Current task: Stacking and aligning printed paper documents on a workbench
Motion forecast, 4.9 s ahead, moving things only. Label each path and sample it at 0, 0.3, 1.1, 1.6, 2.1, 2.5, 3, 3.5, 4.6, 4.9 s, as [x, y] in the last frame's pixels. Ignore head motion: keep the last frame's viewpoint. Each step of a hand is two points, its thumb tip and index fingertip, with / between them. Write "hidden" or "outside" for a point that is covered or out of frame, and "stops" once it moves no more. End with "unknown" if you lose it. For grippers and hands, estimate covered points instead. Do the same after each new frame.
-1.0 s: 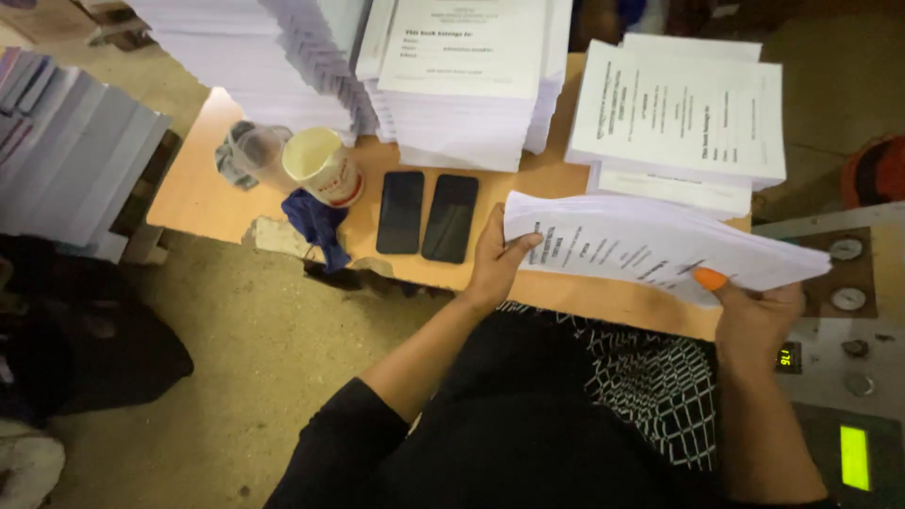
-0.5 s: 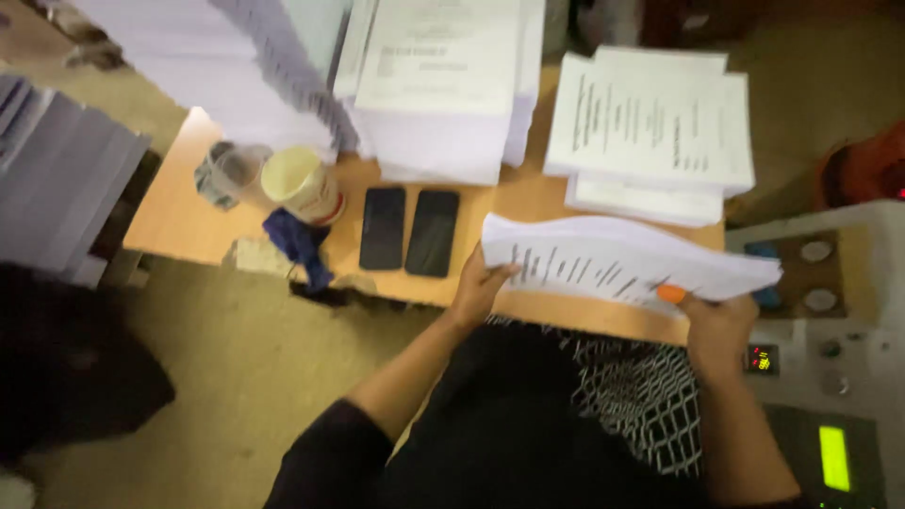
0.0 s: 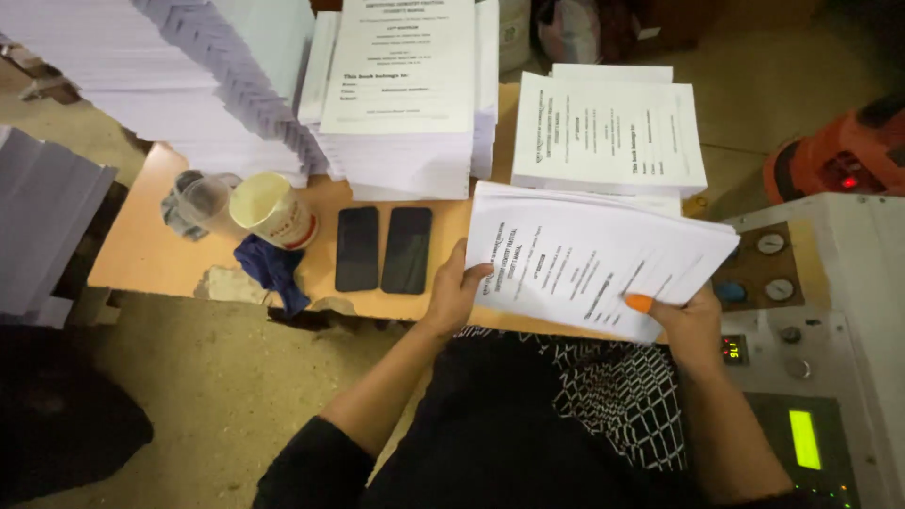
bundle of printed white sheets: [594, 264] [555, 328] [587, 216] [594, 109] [594, 120] [613, 135] stops
bundle of printed white sheets: [403, 57] [403, 57] [403, 57] [403, 57] [403, 57] [401, 52] [406, 39] [504, 249] [564, 182] [556, 228]
left hand: [494, 266]/[475, 241] [487, 290]/[479, 269] [437, 158]/[475, 166] [455, 245]/[467, 248] [455, 240]/[458, 233] [410, 157]/[406, 80] [371, 51]/[356, 59] [430, 212]/[337, 165] [476, 279]/[446, 233] [487, 260]/[486, 236]
right hand: [626, 299]/[654, 264] [620, 335]/[626, 319] [662, 279]/[658, 271] [641, 172]/[651, 168] [647, 177]/[654, 179] [636, 250]/[630, 243] [604, 258]/[607, 241] [552, 354]/[554, 342] [581, 287]/[605, 253] [574, 275]/[584, 256]

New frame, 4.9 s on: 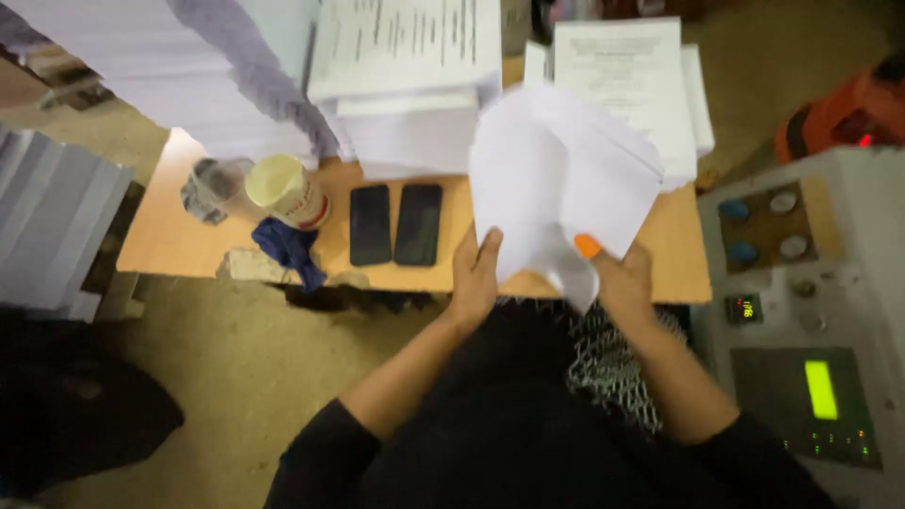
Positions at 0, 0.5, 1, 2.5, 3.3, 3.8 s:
bundle of printed white sheets: [561, 191] [541, 183] [541, 299] [599, 235] [637, 76] [633, 85]
left hand: [495, 223]/[493, 201] [482, 224]/[474, 214] [505, 346]/[526, 326] [501, 252]/[484, 228] [563, 80]/[539, 74] [544, 100]/[530, 91]
right hand: [580, 236]/[590, 218] [573, 250]/[588, 217] [593, 330]/[589, 317] [637, 253]/[655, 230] [684, 75]/[707, 65] [592, 95]/[618, 59]

